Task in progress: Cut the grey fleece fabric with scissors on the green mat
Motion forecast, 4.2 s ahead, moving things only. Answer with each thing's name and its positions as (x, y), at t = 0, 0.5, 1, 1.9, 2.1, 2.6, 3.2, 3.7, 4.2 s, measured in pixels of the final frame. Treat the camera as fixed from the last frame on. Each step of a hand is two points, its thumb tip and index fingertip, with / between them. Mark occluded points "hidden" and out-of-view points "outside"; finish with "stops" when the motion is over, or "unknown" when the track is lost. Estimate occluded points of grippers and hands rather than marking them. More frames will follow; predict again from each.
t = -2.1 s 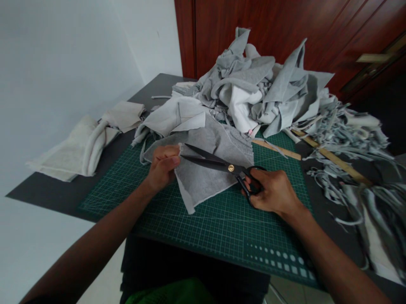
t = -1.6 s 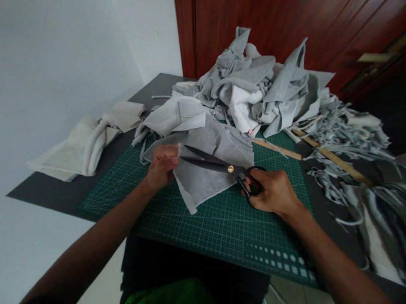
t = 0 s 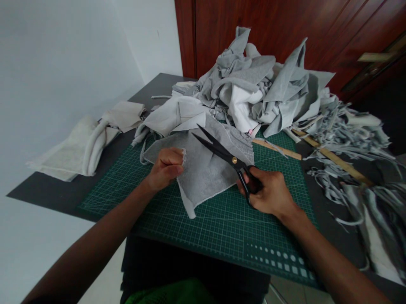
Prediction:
black tailor scissors: (234, 160) (234, 160) (238, 159) (212, 182) (214, 181) (237, 155) (237, 159) stops
grey fleece fabric piece: (204, 163) (206, 155) (207, 148) (207, 152) (209, 151) (204, 153) (200, 157) (199, 162) (199, 162)
left hand: (186, 168)/(169, 178) (202, 168)/(195, 184) (205, 154)/(208, 167) unknown
right hand: (242, 186)/(250, 188) (227, 194)/(227, 189) (225, 195)/(234, 196) (214, 207)/(226, 208) (215, 209)/(222, 207) (234, 182)/(240, 186) (247, 178)/(253, 180) stops

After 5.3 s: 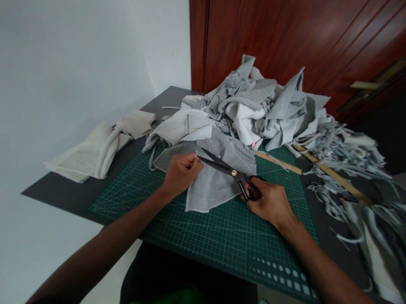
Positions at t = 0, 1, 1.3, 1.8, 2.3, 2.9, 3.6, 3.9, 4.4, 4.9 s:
right hand: (247, 193)/(251, 194) (255, 191)/(255, 191) (253, 189)/(256, 192) (257, 191)/(256, 191) (254, 193)/(253, 193) (250, 193)/(252, 194) (255, 196)/(253, 194) (254, 195)/(252, 194) (246, 197)/(248, 196) (246, 196)/(248, 196)

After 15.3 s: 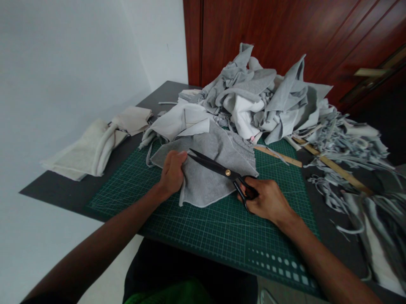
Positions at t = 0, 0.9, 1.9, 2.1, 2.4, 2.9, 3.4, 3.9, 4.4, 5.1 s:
right hand: (241, 193)/(247, 197) (246, 189)/(250, 193) (252, 189)/(252, 191) (251, 189)/(251, 192) (246, 192)/(248, 197) (251, 194)/(248, 195) (244, 191)/(248, 196) (246, 193)/(250, 196) stops

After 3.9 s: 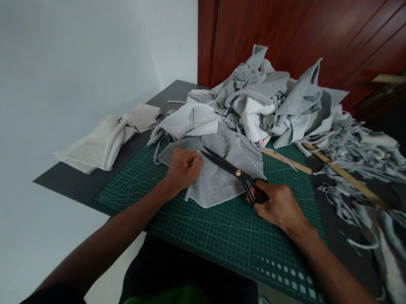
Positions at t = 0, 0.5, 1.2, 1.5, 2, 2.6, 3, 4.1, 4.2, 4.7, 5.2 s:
left hand: (201, 157)/(187, 170) (201, 157)/(188, 171) (202, 156)/(189, 171) (202, 156)/(190, 171) (203, 157)/(192, 170) (203, 157)/(192, 171) (202, 156)/(192, 170) (205, 160)/(194, 172) (205, 160)/(194, 172) (204, 161)/(192, 170) (204, 159)/(196, 172)
right hand: (253, 196)/(257, 200) (253, 197)/(256, 200) (256, 196)/(258, 200) (255, 196)/(258, 200) (253, 197)/(256, 202) (249, 199)/(248, 202) (246, 198)/(251, 202) stops

